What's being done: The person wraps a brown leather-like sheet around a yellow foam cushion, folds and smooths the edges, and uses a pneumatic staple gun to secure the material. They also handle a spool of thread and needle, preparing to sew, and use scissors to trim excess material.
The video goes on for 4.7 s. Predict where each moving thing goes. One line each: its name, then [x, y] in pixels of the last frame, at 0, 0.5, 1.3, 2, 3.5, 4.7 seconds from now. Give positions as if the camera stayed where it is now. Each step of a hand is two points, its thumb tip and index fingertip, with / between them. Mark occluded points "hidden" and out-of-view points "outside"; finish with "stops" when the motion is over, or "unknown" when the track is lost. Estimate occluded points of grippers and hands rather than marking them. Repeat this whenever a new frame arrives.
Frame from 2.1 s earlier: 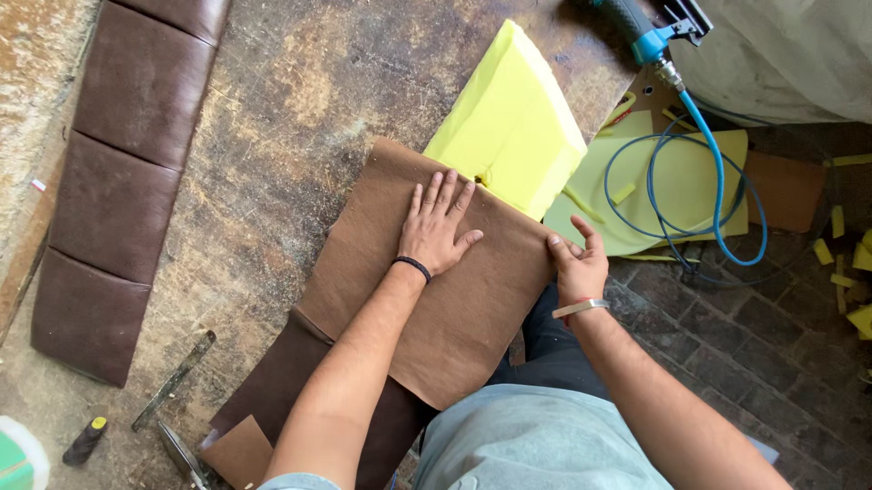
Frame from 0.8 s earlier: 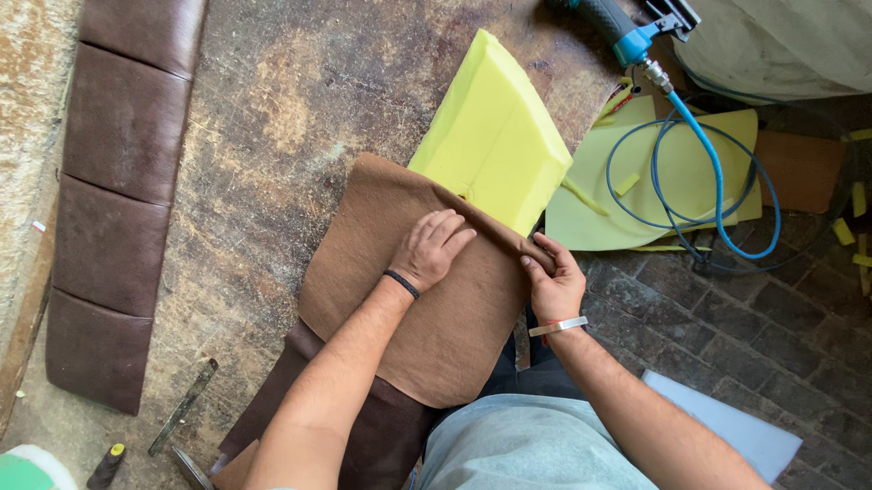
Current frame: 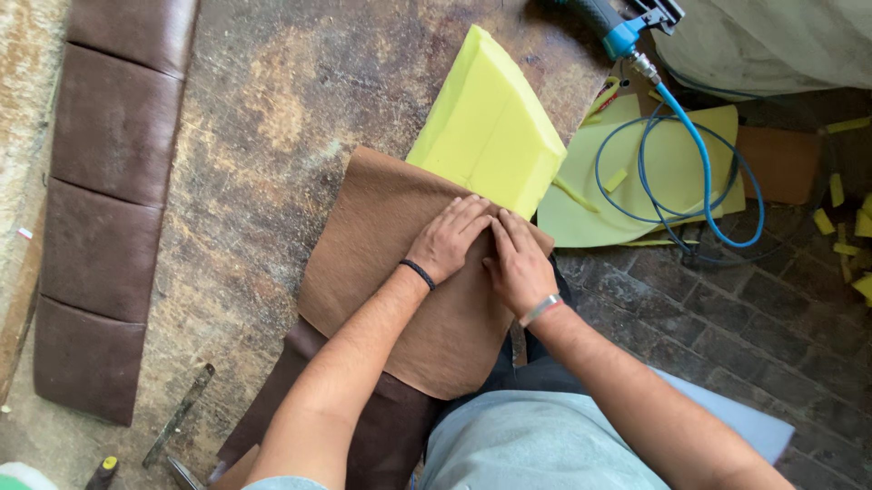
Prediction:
brown leather sheet: [406, 310] [405, 300] [378, 292] [368, 297] [358, 346] [347, 361]
left hand: [473, 228]/[487, 212] [472, 222]/[484, 212] [395, 198]/[403, 162] [382, 195]/[371, 154] [447, 313]/[453, 276] [390, 352]/[343, 376]
right hand: [489, 261]/[495, 218] [489, 256]/[499, 216] [399, 248]/[404, 182] [372, 228]/[376, 181] [485, 239]/[483, 225] [507, 217]/[516, 213]

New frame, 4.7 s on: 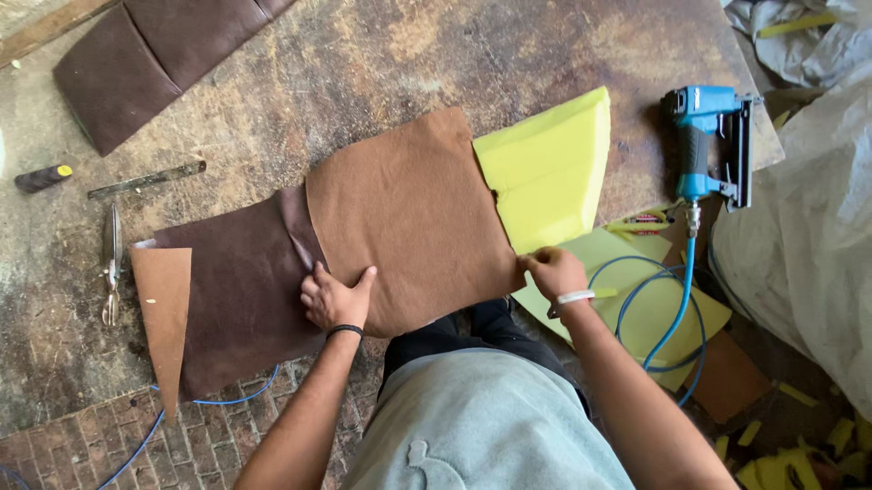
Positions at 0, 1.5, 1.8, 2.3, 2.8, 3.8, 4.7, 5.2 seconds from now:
brown leather sheet: [341, 256] [465, 214] [459, 216] [455, 186] [426, 207] [317, 248] [261, 274] [271, 272]
left hand: [372, 275]/[327, 263] [470, 182]/[478, 160] [464, 184]/[469, 150] [540, 260]/[557, 214] [539, 237]/[543, 196] [145, 306]/[103, 303] [112, 313]/[117, 318] [121, 383]/[113, 374]
right hand: [526, 255]/[533, 257] [452, 190]/[482, 170] [483, 267]/[507, 256] [429, 251]/[430, 218] [533, 137]/[565, 95] [260, 282]/[271, 234] [156, 372]/[156, 331] [215, 297]/[223, 248]

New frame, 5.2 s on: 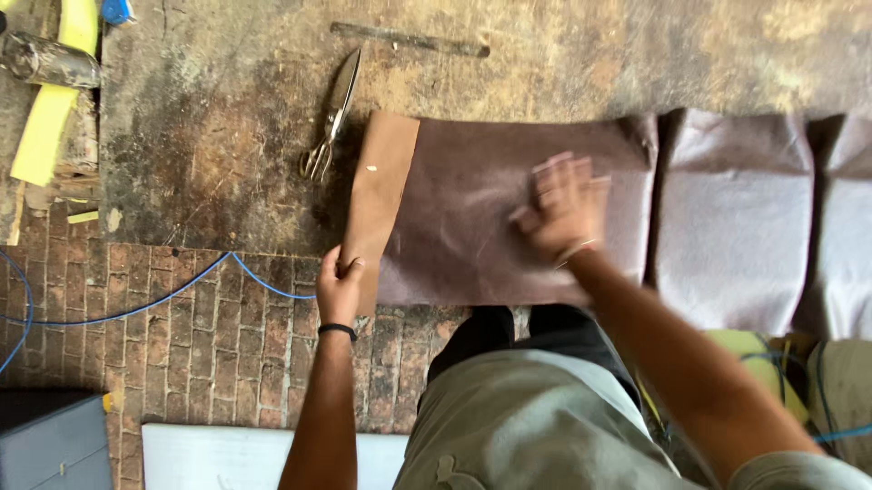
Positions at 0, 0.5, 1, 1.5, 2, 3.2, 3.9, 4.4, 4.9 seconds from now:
brown leather sheet: [620, 218] [731, 206] [733, 204] [661, 222] [634, 215] [605, 224] [620, 228] [625, 213] [626, 204]
left hand: [364, 258]/[345, 244] [573, 255]/[554, 231] [549, 300]/[548, 261] [521, 294]/[528, 288] [494, 301]/[501, 281] [486, 297]/[495, 298] [549, 195]/[512, 169] stops
right hand: [520, 214]/[553, 165] [558, 186]/[553, 183] [786, 182]/[826, 159] [544, 106]/[538, 97] [518, 113]/[498, 90] [503, 118]/[484, 95] [505, 108]/[493, 90] [518, 174]/[494, 162] [515, 168]/[496, 159]

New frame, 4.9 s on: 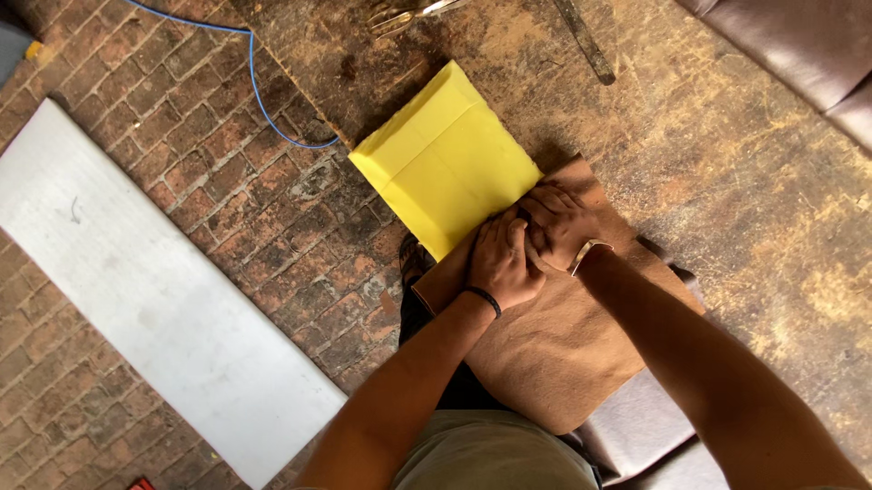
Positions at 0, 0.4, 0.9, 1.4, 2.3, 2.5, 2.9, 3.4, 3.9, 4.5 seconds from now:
brown leather sheet: [579, 333] [576, 322] [561, 327] [550, 328] [547, 334] [543, 333] [537, 337] [561, 353] [602, 358] [615, 409]
left hand: [530, 264]/[522, 219] [482, 286]/[472, 247] [462, 278]/[456, 253] [414, 296]/[432, 256] [405, 297]/[429, 273] [403, 299]/[429, 273] [399, 307]/[422, 286] [467, 255]/[470, 205] [456, 258]/[475, 205] [460, 279]/[485, 248]
right hand: [532, 222]/[525, 199] [478, 256]/[473, 237] [476, 262]/[462, 240] [456, 288]/[440, 252] [497, 237]/[490, 229] [508, 216]/[508, 213] [559, 181]/[564, 167] [522, 213]/[525, 199] [443, 289]/[469, 275] [572, 395]/[638, 422]

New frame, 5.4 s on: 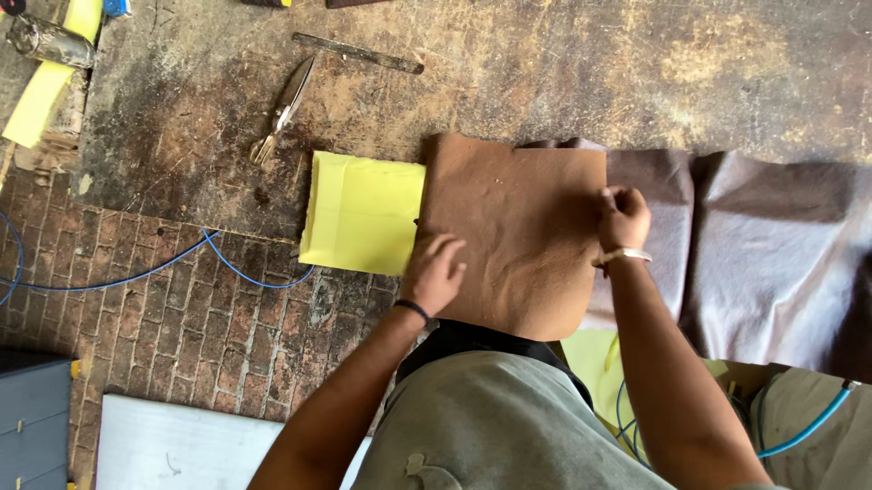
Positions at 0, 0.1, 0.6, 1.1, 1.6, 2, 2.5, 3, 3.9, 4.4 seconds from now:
brown leather sheet: [627, 245] [634, 248] [652, 244] [514, 225] [484, 229] [464, 229] [461, 230] [474, 233] [511, 264] [558, 248]
left hand: [463, 263]/[460, 239] [490, 272]/[489, 247] [533, 295]/[554, 281] [261, 263]/[253, 269] [261, 210]/[262, 211] [280, 185]/[269, 189] [352, 223]/[357, 200] [384, 225]/[391, 189] [408, 245]/[423, 215] [447, 257]/[458, 220]
right hand: [603, 187]/[605, 192] [612, 208]/[614, 212] [648, 258]/[645, 253] [540, 215]/[536, 211] [427, 278]/[424, 278] [378, 235]/[410, 219] [374, 239]/[407, 217] [398, 186]/[427, 186] [423, 326]/[431, 316] [504, 310]/[513, 304]

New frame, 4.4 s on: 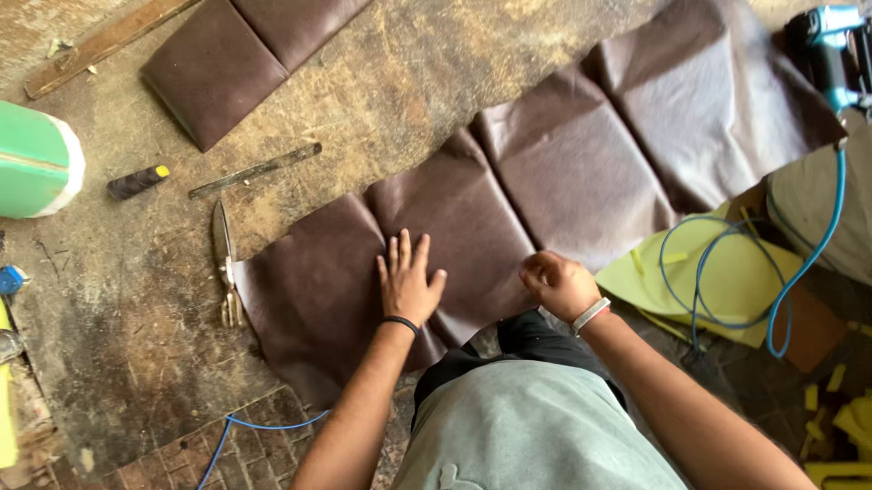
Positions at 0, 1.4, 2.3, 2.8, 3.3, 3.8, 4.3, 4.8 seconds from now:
brown leather sheet: [525, 197] [440, 225] stops
dark thread spool with yellow core: [138, 181] [138, 181] [168, 161] [246, 144] [239, 169] stops
left hand: [440, 273]/[426, 235] [231, 291]/[225, 282] [166, 179]/[157, 171] [252, 228]/[257, 214] [189, 212]/[206, 212] [129, 168]/[146, 166] [239, 220]/[246, 212] [328, 273]/[333, 278]
right hand: [520, 279]/[523, 270] [332, 234]/[330, 214] [252, 258]/[264, 245] [230, 148]/[242, 126] [237, 161]/[226, 120] [193, 68]/[194, 63] [242, 232]/[235, 207] [337, 165]/[338, 160]

